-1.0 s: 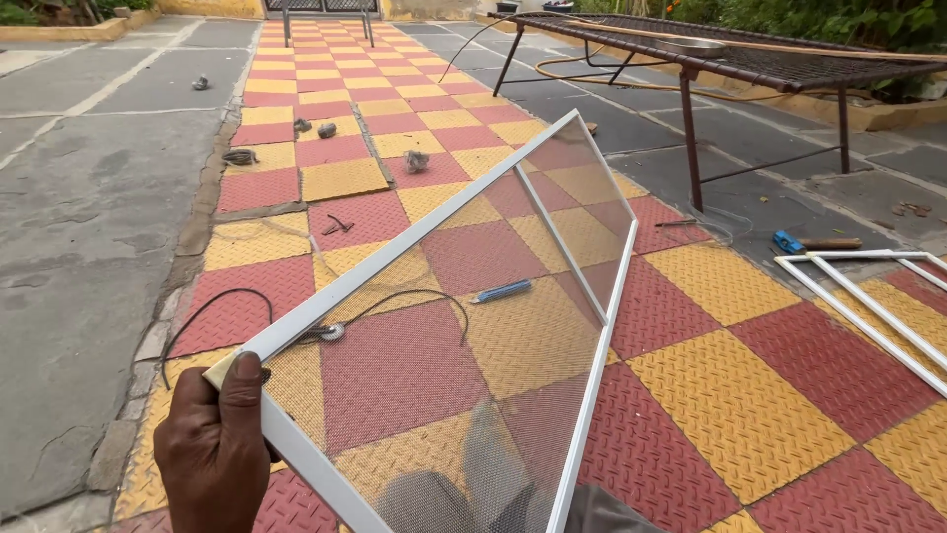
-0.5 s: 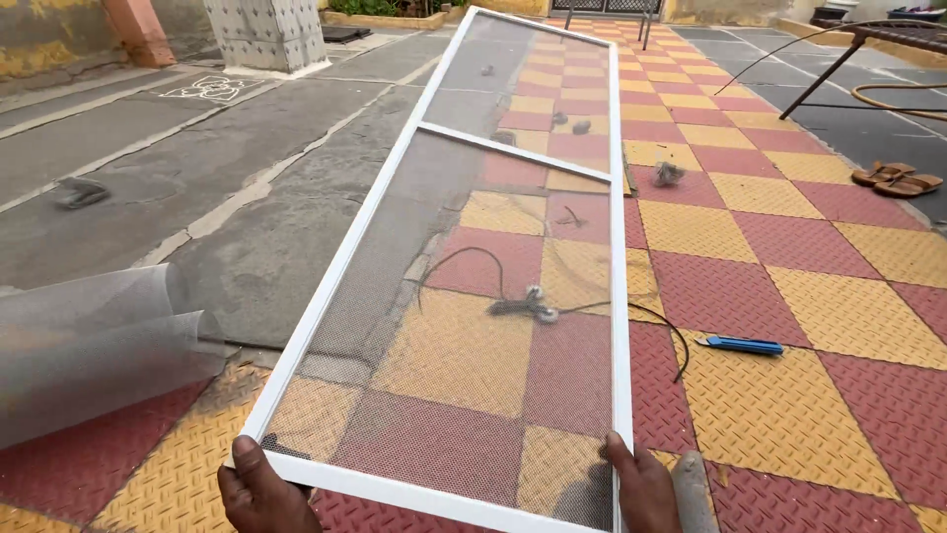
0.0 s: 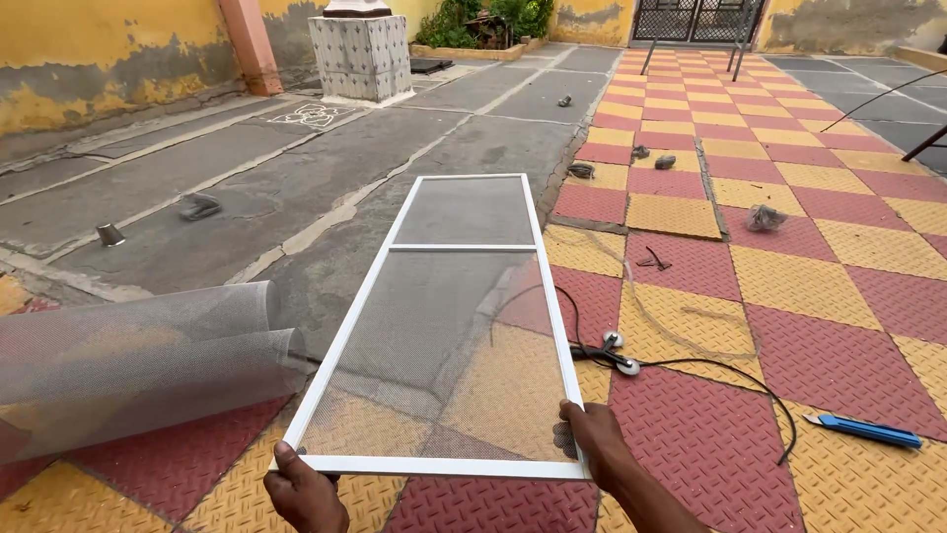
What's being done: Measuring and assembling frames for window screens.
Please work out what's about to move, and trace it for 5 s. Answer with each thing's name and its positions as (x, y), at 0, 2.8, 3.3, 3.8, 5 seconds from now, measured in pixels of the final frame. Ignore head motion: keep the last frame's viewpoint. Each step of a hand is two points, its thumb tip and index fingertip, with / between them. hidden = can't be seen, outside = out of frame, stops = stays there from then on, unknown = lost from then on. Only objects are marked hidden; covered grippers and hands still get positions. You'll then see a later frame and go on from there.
white screen frame with mesh and crossbar: (456, 296) (416, 209) stops
left hand: (277, 447)/(297, 464) (449, 442)/(424, 413) unknown

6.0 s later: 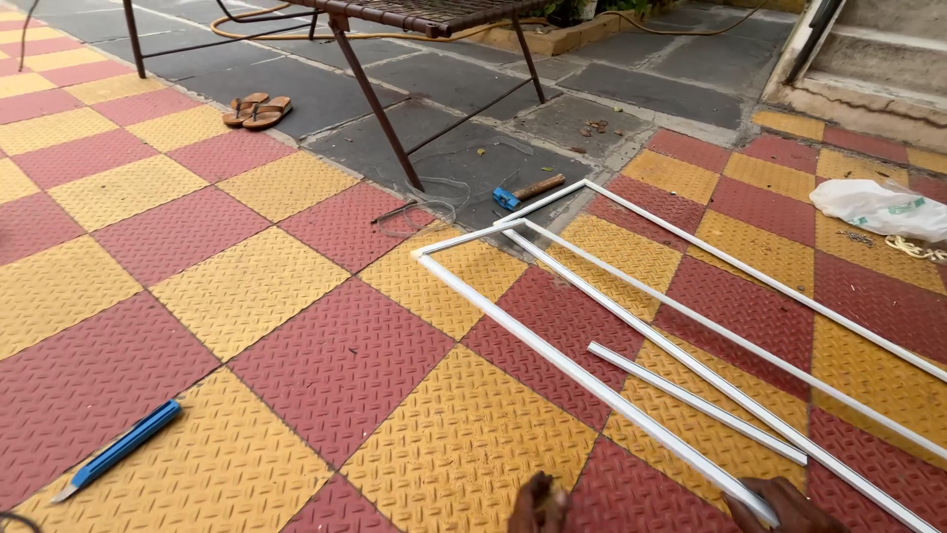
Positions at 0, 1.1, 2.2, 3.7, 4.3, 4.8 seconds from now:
empty white rectangular frame: (725, 378) outside outside outside outside outside
right hand: (735, 500)/(750, 486) outside outside outside outside (559, 527)/(568, 487)

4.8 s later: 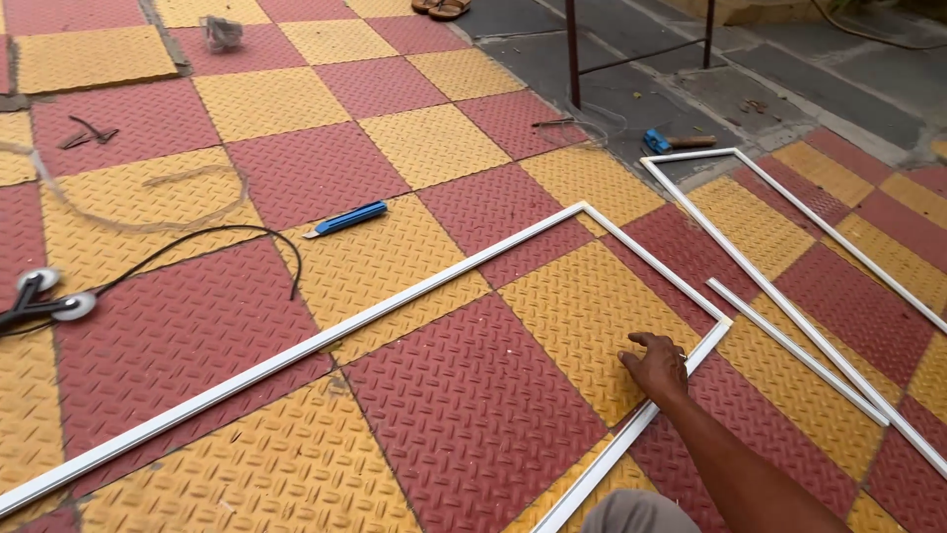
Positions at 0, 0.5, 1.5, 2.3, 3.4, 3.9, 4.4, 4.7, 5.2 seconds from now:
empty white rectangular frame: (400, 407) (504, 363) (423, 415) (280, 483) (333, 433) stops
right hand: (620, 357)/(634, 337) (711, 339)/(742, 318) (593, 297)/(607, 279) (541, 271)/(554, 273) outside (298, 511)/(271, 468) (377, 519)/(323, 481) (646, 502)/(495, 503) outside/(800, 449)

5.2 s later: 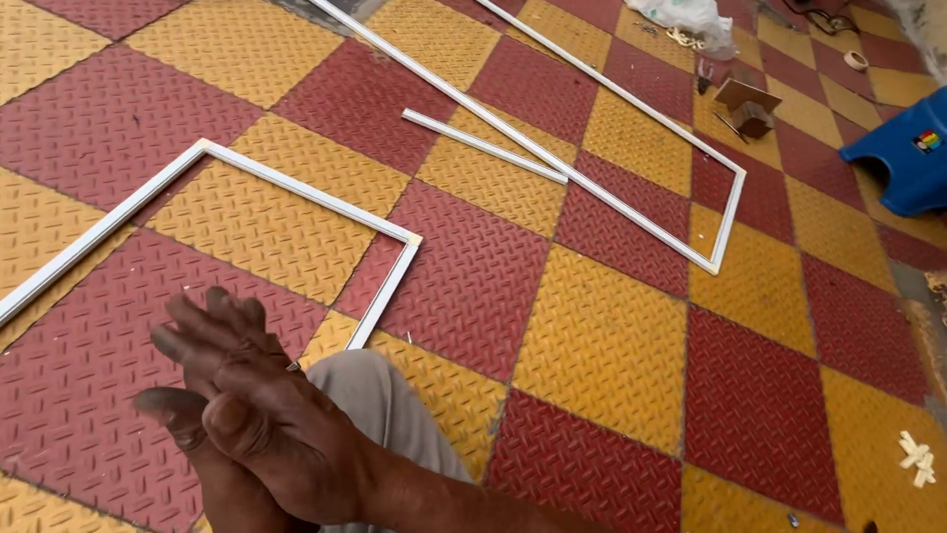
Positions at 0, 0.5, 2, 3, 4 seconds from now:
orange and silver tape measure: hidden hidden outside (292, 482) outside
left hand: (155, 418)/(207, 311) (622, 438)/(577, 366) outside/(610, 514) (287, 519)/(239, 480) outside
right hand: (230, 404)/(170, 340) (594, 368)/(502, 354) outside (356, 400)/(279, 398) (222, 528)/(227, 504)

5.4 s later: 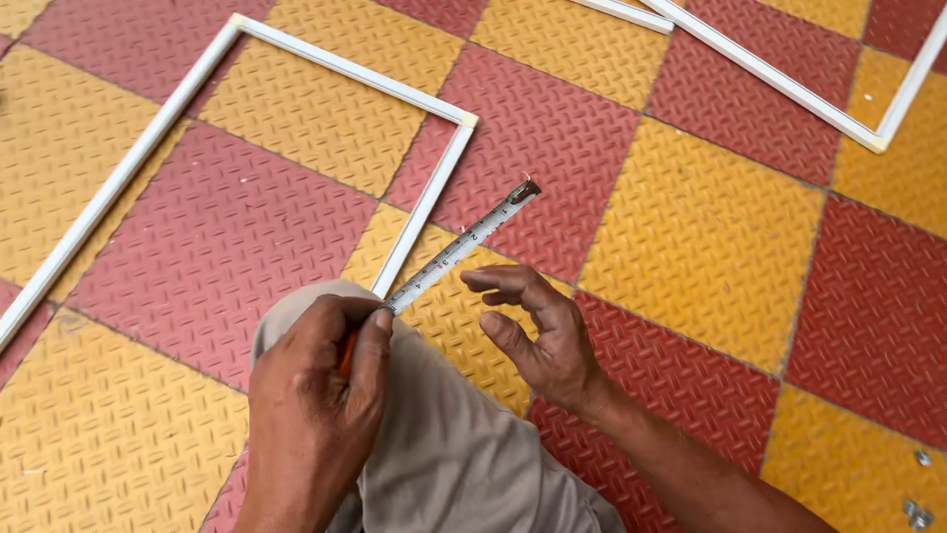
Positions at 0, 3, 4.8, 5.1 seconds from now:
orange and silver tape measure: (352, 352) outside hidden outside
left hand: (373, 315)/(364, 319) outside outside outside
right hand: (485, 315)/(477, 276) outside unknown

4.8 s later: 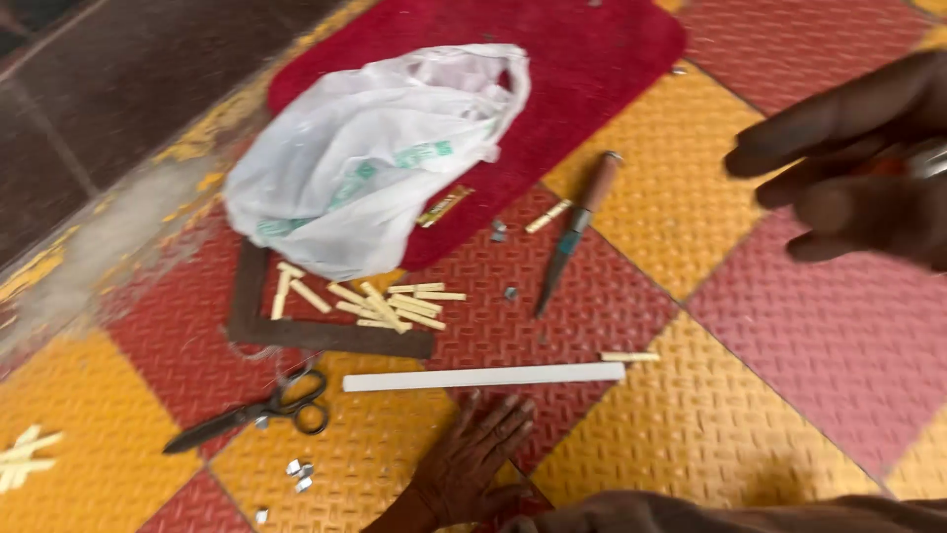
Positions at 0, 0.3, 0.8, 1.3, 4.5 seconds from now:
orange and silver tape measure: hidden (442, 316) (490, 400) (901, 226) outside
left hand: (521, 488)/(520, 416) (479, 446)/(436, 387) (445, 400)/(399, 350) (496, 392)/(467, 341) outside

